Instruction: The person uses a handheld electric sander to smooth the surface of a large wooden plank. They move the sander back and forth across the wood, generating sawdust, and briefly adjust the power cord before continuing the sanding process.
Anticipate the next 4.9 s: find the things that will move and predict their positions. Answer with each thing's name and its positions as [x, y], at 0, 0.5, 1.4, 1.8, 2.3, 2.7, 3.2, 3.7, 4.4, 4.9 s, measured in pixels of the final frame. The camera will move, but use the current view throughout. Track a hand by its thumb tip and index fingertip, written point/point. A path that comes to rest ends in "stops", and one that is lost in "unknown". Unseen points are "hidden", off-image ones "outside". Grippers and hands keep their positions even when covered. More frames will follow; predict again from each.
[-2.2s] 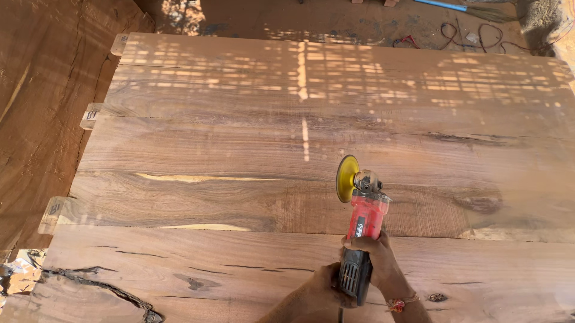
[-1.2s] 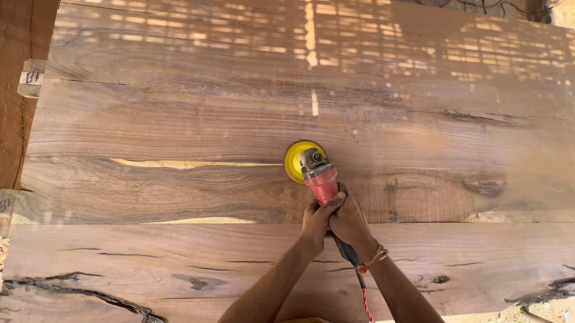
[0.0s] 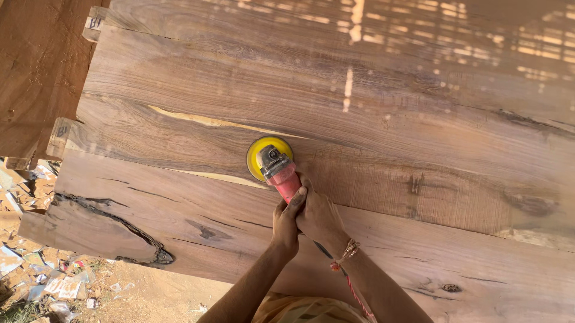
red electric sander with yellow disc: [287, 185] [385, 213] [459, 239] [314, 215] [387, 257] [416, 265] [457, 279] [498, 285] [555, 300] [479, 282]
left hand: [303, 191]/[309, 193] [398, 225]/[395, 228] [471, 259]/[453, 259] [331, 225]/[334, 225] [403, 274]/[403, 272] [435, 285]/[430, 283] [480, 300]/[469, 294] [525, 307]/[506, 301] outside/[562, 320] [502, 305]/[487, 302]
right hand: [299, 204]/[305, 172] [382, 230]/[394, 205] [443, 253]/[461, 236] [328, 236]/[334, 200] [387, 278]/[399, 247] [418, 290]/[427, 260] [459, 306]/[471, 275] [503, 309]/[509, 285] [554, 322]/[561, 304] [478, 307]/[487, 282]

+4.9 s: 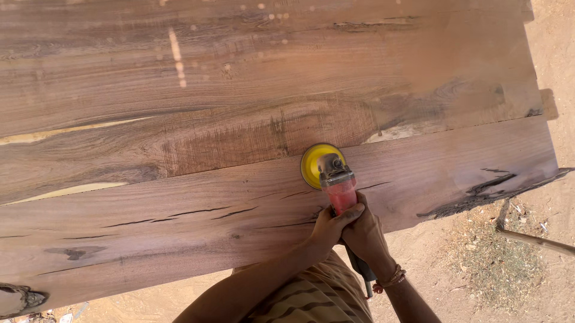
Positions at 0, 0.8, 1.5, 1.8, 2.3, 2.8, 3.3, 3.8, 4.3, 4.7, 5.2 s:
red electric sander with yellow disc: [342, 196] [375, 202] [291, 203] [340, 189] [377, 183] [403, 181] [311, 202] [378, 206] [398, 198] [272, 223] [387, 208]
left hand: [357, 208]/[358, 210] [390, 214]/[388, 217] [310, 207]/[316, 207] [354, 199]/[357, 201] [392, 193]/[393, 198] [419, 192]/[413, 199] [333, 208]/[334, 210] [399, 217]/[396, 215] [415, 213]/[401, 218] [298, 219]/[298, 220] [410, 221]/[401, 227]
right hand: [344, 218]/[349, 194] [375, 222]/[380, 205] [306, 221]/[307, 191] [344, 211]/[348, 187] [379, 205]/[385, 186] [398, 201]/[408, 189] [321, 217]/[327, 194] [376, 224]/[385, 207] [377, 221]/[397, 204] [294, 243]/[297, 221] [373, 231]/[390, 212]

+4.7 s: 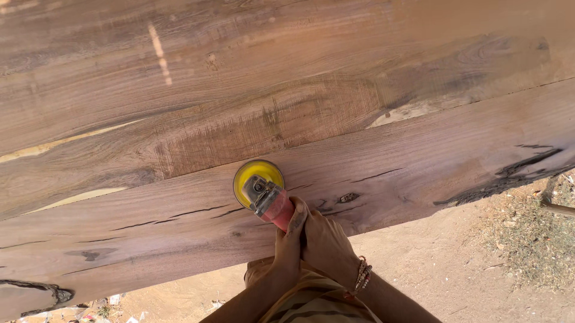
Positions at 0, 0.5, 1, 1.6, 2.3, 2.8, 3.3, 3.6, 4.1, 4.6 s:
red electric sander with yellow disc: [279, 212] [407, 196] [282, 199] [363, 181] [431, 174] [355, 188] [366, 174] [389, 168] [426, 160] [296, 181]
left hand: [306, 209]/[308, 208] [433, 211]/[422, 216] [309, 200]/[313, 197] [386, 186]/[387, 189] [460, 186]/[446, 196] [380, 196]/[379, 195] [388, 178]/[388, 177] [414, 176]/[412, 176] [453, 173]/[441, 178] [321, 178]/[325, 179]
right hand: [302, 233]/[306, 210] [390, 221]/[410, 200] [301, 223]/[306, 207] [358, 210]/[372, 177] [417, 202]/[438, 180] [354, 216]/[367, 190] [363, 202]/[373, 174] [384, 195]/[399, 175] [416, 186]/[427, 179] [309, 211]/[319, 189]

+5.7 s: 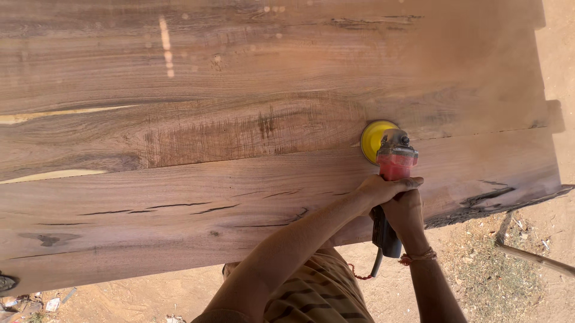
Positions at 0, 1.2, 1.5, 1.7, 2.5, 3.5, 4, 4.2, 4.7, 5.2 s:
red electric sander with yellow disc: [394, 168] [375, 146] [309, 149] [263, 137] [367, 171] [153, 207] [248, 196] [270, 195] [314, 190] [324, 189]
left hand: [415, 181]/[400, 190] [396, 156]/[385, 168] [330, 154]/[328, 164] [285, 136]/[292, 146] [388, 182]/[376, 193] [157, 205]/[185, 205] [258, 204]/[273, 211] [283, 204]/[295, 211] [330, 201]/[332, 209] [341, 203]/[336, 208]
right hand: [371, 193]/[381, 187] [360, 170]/[370, 167] [304, 179]/[315, 165] [274, 171]/[285, 155] [358, 197]/[368, 191] [162, 232]/[175, 218] [240, 227]/[252, 216] [259, 223]/[271, 215] [307, 218]/[318, 211] [307, 218]/[320, 204]

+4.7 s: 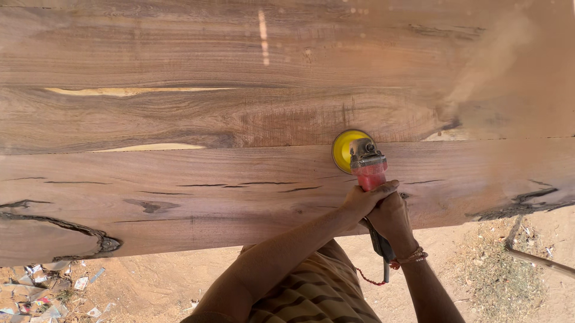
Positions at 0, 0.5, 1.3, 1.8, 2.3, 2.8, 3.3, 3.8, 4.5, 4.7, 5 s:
red electric sander with yellow disc: [371, 177] [382, 176] [277, 185] [317, 184] [337, 178] [353, 176] [376, 176] [412, 178] [257, 182] [301, 195] [347, 207]
left hand: [393, 185]/[384, 196] [400, 189]/[385, 196] [292, 186]/[300, 191] [334, 187]/[338, 200] [357, 182]/[358, 195] [373, 181]/[372, 194] [400, 180]/[397, 189] [435, 190]/[416, 203] [275, 181]/[284, 189] [320, 199]/[322, 201] [368, 216]/[366, 220]
right hand: [363, 202]/[373, 196] [369, 200]/[378, 189] [279, 214]/[289, 196] [313, 213]/[327, 202] [332, 209]/[348, 199] [346, 207]/[360, 199] [369, 204]/[384, 192] [397, 192]/[398, 196] [267, 210]/[279, 197] [299, 225]/[313, 211] [335, 234]/[354, 221]

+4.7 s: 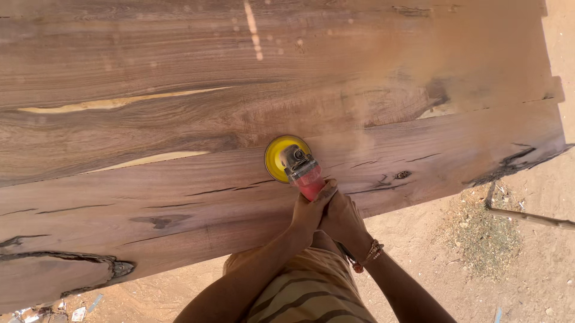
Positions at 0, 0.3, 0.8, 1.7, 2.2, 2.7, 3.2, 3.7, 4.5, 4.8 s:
red electric sander with yellow disc: [309, 183] [354, 189] [409, 182] [331, 186] [388, 171] [417, 163] [255, 174] [291, 143] [397, 148] [427, 150]
left hand: [330, 184]/[330, 186] [377, 194]/[373, 199] [434, 193]/[415, 201] [351, 188]/[348, 191] [414, 175]/[406, 181] [450, 168]/[424, 180] [277, 163]/[280, 166] [311, 139]/[314, 151] [423, 148]/[415, 159] [454, 152]/[442, 160]
right hand: [312, 213]/[322, 198] [346, 216]/[362, 201] [394, 204]/[403, 202] [334, 209]/[340, 192] [378, 197]/[392, 181] [404, 182]/[391, 188] [275, 195]/[274, 170] [299, 178]/[306, 154] [394, 176]/[403, 158] [421, 178]/[431, 162]

